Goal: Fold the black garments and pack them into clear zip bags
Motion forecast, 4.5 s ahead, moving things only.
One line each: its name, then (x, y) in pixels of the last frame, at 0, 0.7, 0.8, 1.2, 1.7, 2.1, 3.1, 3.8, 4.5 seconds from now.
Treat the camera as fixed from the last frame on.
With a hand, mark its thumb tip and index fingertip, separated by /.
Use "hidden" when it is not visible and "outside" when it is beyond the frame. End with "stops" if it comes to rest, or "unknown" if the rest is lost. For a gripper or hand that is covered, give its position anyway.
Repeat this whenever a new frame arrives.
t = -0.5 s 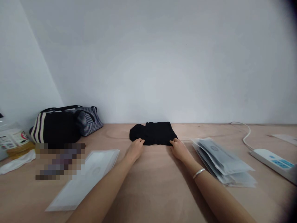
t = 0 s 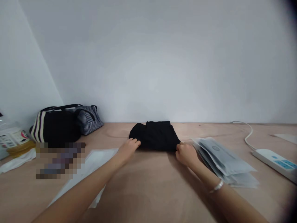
black balaclava garment: (155, 139) (156, 170) (155, 174) (157, 182) (155, 193) (155, 165) (153, 164) (158, 164) (169, 162)
left hand: (137, 146)/(140, 148) (148, 173)/(145, 158) unknown
right hand: (180, 151)/(179, 153) (166, 171)/(164, 156) (167, 176)/(164, 159) (181, 202)/(175, 182) (210, 222)/(201, 217) (184, 149)/(175, 148) (164, 165)/(165, 152) (140, 169)/(142, 155) (183, 162)/(186, 148)

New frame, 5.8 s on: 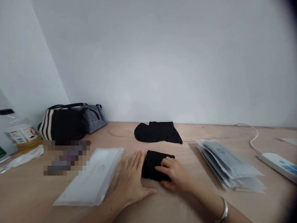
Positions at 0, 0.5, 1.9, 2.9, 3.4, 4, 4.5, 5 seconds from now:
black balaclava garment: (155, 165) (159, 167) (166, 166) (176, 159) (171, 164) (170, 169) (165, 186) (163, 187)
clear zip bag with logo: (93, 176) (93, 176) (93, 176) (148, 166) (148, 166) (147, 164) (153, 160) (152, 162)
left hand: (154, 191)/(146, 154) (162, 185)/(158, 159) (145, 161)/(145, 156) (160, 160)/(160, 164) (158, 161)/(160, 166) (160, 158)/(162, 162) (160, 174)/(163, 176) (161, 210)/(165, 174)
right hand: (162, 184)/(154, 168) (165, 182)/(161, 162) (168, 169)/(169, 159) (177, 161)/(172, 152) (167, 164)/(163, 158) (159, 172)/(156, 160) (178, 194)/(170, 167) (174, 200)/(163, 163)

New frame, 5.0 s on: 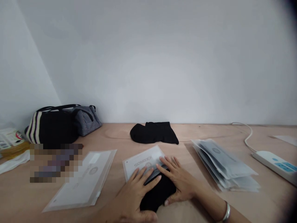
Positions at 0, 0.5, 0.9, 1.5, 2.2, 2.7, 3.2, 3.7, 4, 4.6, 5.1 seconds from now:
black balaclava garment: (158, 191) (159, 188) (159, 192) (159, 178) (159, 173) (157, 169) (156, 171) stops
clear zip bag with logo: (146, 166) (147, 165) (151, 167) (153, 166) (155, 170) (155, 170) (156, 171) stops
left hand: (155, 216)/(160, 177) (152, 207)/(158, 175) (157, 218)/(164, 184) (148, 183)/(158, 176) (145, 183)/(155, 181) (129, 187)/(136, 185) (133, 188)/(135, 195) (129, 184)/(127, 192) (154, 174)/(158, 164) (156, 175)/(156, 162) (134, 157)/(138, 153)
right hand: (169, 205)/(158, 166) (171, 201)/(161, 177) (171, 209)/(160, 181) (169, 184)/(162, 177) (174, 173)/(169, 174) (142, 196)/(145, 188) (150, 190)/(153, 194) (184, 193)/(187, 191) (161, 179)/(158, 162) (157, 188)/(156, 160) (158, 186)/(146, 177)

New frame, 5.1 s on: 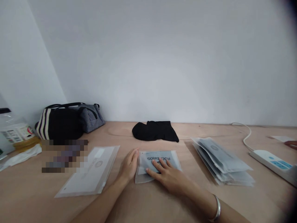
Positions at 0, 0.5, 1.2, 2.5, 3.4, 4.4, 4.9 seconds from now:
black balaclava garment: (159, 165) (159, 160) (162, 156) hidden hidden hidden hidden
black balaclava garment: (156, 131) (156, 131) (156, 131) (156, 132) (156, 171) stops
clear zip bag with logo: (158, 165) (159, 160) (162, 156) (222, 152) stops
left hand: (136, 152)/(140, 149) (145, 160)/(146, 152) (146, 163)/(147, 155) (146, 146)/(147, 146) (150, 182)/(150, 163) (147, 146)/(144, 146) (155, 155)/(154, 146)
right hand: (159, 178)/(147, 170) (158, 174)/(151, 162) (167, 165)/(156, 156) (168, 145)/(167, 145) (165, 176)/(165, 159) (175, 142)/(178, 142) (160, 155)/(160, 146)

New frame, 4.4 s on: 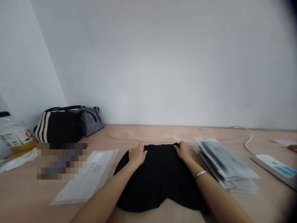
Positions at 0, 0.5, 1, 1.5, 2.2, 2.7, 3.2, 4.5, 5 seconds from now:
black balaclava garment: (158, 176) (157, 176) (156, 176) (155, 176) (157, 170) (155, 165) (155, 166) (171, 166) (159, 165)
left hand: (147, 150)/(144, 150) (155, 159)/(154, 150) (144, 219)/(153, 184) (120, 205)/(129, 203) (124, 161)/(129, 165) (142, 156)/(143, 150) (143, 161)/(139, 153) (166, 181)/(166, 163) (148, 187)/(137, 161)
right hand: (176, 146)/(178, 146) (161, 159)/(161, 150) (172, 188)/(171, 164) (182, 207)/(178, 199) (193, 164)/(181, 159) (167, 161)/(163, 156) (169, 161)/(171, 152) (185, 165)/(184, 155) (167, 152)/(170, 138)

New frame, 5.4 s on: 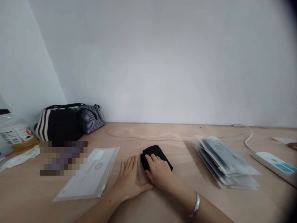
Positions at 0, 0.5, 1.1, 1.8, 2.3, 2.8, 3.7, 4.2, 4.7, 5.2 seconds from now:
black balaclava garment: (156, 159) (160, 167) (160, 169) (161, 170) (172, 169) (166, 162) (165, 170) (160, 177) (157, 173) (157, 173)
clear zip bag with logo: (90, 173) (90, 173) (90, 173) (90, 173) (117, 169) (143, 167) (142, 165) (153, 159) (152, 157) (154, 159)
left hand: (149, 187)/(139, 156) (161, 185)/(161, 157) (152, 173)/(156, 161) (146, 162)/(146, 154) (131, 161)/(130, 166) (154, 162)/(155, 166) (157, 160)/(159, 164) (155, 177)/(159, 171) (153, 181)/(159, 167) (150, 185)/(158, 170)
right hand: (149, 171)/(146, 157) (163, 183)/(160, 162) (171, 168)/(164, 158) (163, 177)/(160, 162) (172, 193)/(164, 162) (163, 165)/(161, 153) (157, 169)/(154, 159) (172, 196)/(163, 170) (165, 183)/(159, 167) (169, 180)/(161, 168)

